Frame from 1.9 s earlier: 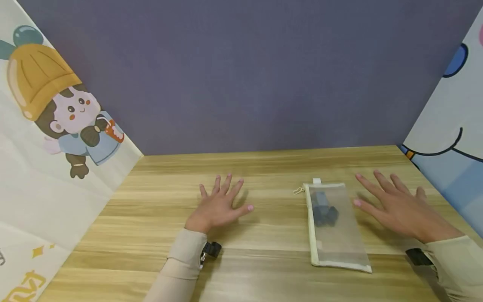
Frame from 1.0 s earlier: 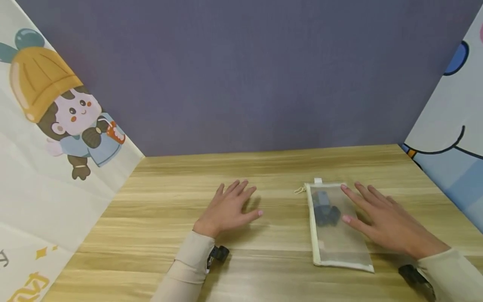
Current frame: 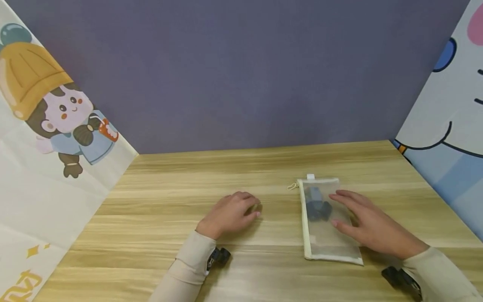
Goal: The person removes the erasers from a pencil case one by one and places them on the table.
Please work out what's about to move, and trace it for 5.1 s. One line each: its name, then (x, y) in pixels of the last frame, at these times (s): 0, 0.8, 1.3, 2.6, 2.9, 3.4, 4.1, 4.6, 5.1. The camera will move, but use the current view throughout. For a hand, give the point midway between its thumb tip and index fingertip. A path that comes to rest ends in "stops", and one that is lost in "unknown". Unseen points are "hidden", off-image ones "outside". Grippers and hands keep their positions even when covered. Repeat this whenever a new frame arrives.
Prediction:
translucent mesh zipper pencil case: (329, 221) (331, 219) (332, 217) (339, 214) stops
left hand: (262, 209) (281, 207) (290, 202) (304, 180) (302, 179) (304, 181) (309, 182) stops
right hand: (333, 210) (322, 210) (322, 209) (329, 205) stops

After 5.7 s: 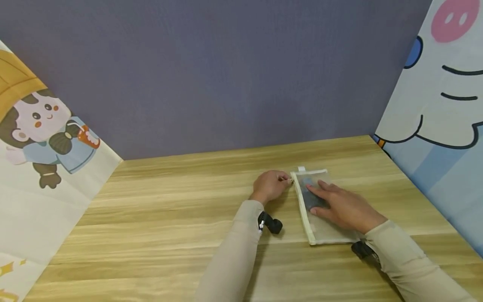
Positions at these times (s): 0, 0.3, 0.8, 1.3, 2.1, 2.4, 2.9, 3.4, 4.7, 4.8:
left hand: (295, 183) (295, 185) (294, 183) (295, 185) (296, 189) (296, 191) stops

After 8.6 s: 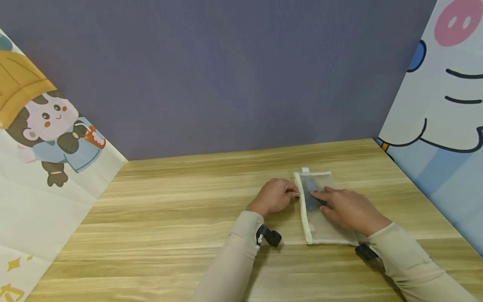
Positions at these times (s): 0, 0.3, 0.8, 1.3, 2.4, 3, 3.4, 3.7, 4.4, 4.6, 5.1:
left hand: (300, 195) (301, 196) (301, 198) (300, 201) (303, 203) (304, 205) (302, 205) (300, 205) (300, 205) (300, 208) (301, 211)

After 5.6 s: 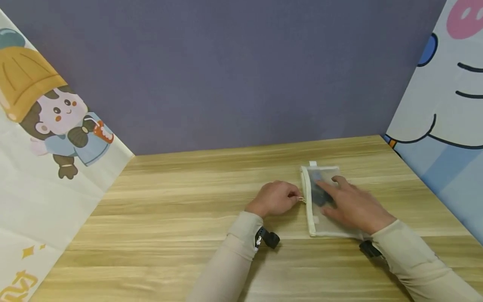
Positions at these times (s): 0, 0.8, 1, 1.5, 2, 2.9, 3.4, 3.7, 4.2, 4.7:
left hand: (304, 200) (305, 201) (304, 202) (304, 205) (303, 211) (303, 220) (303, 226) (303, 229) stops
right hand: (323, 197) (318, 206) (318, 205) (317, 206) (318, 206) (318, 206) (318, 206) (319, 207) (318, 206) (318, 202)

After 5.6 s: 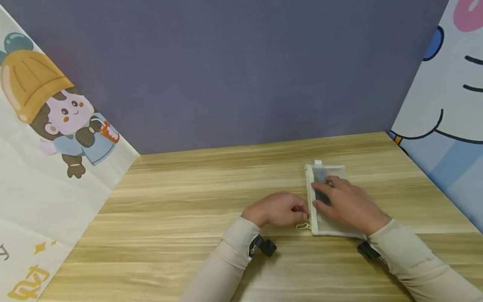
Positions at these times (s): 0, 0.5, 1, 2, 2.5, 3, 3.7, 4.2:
left hand: (310, 220) (309, 217) (310, 216) (310, 212) (310, 213) (315, 203) (313, 212) (313, 211)
right hand: (316, 195) (311, 199) (313, 195) (330, 181) (334, 177) (338, 174) stops

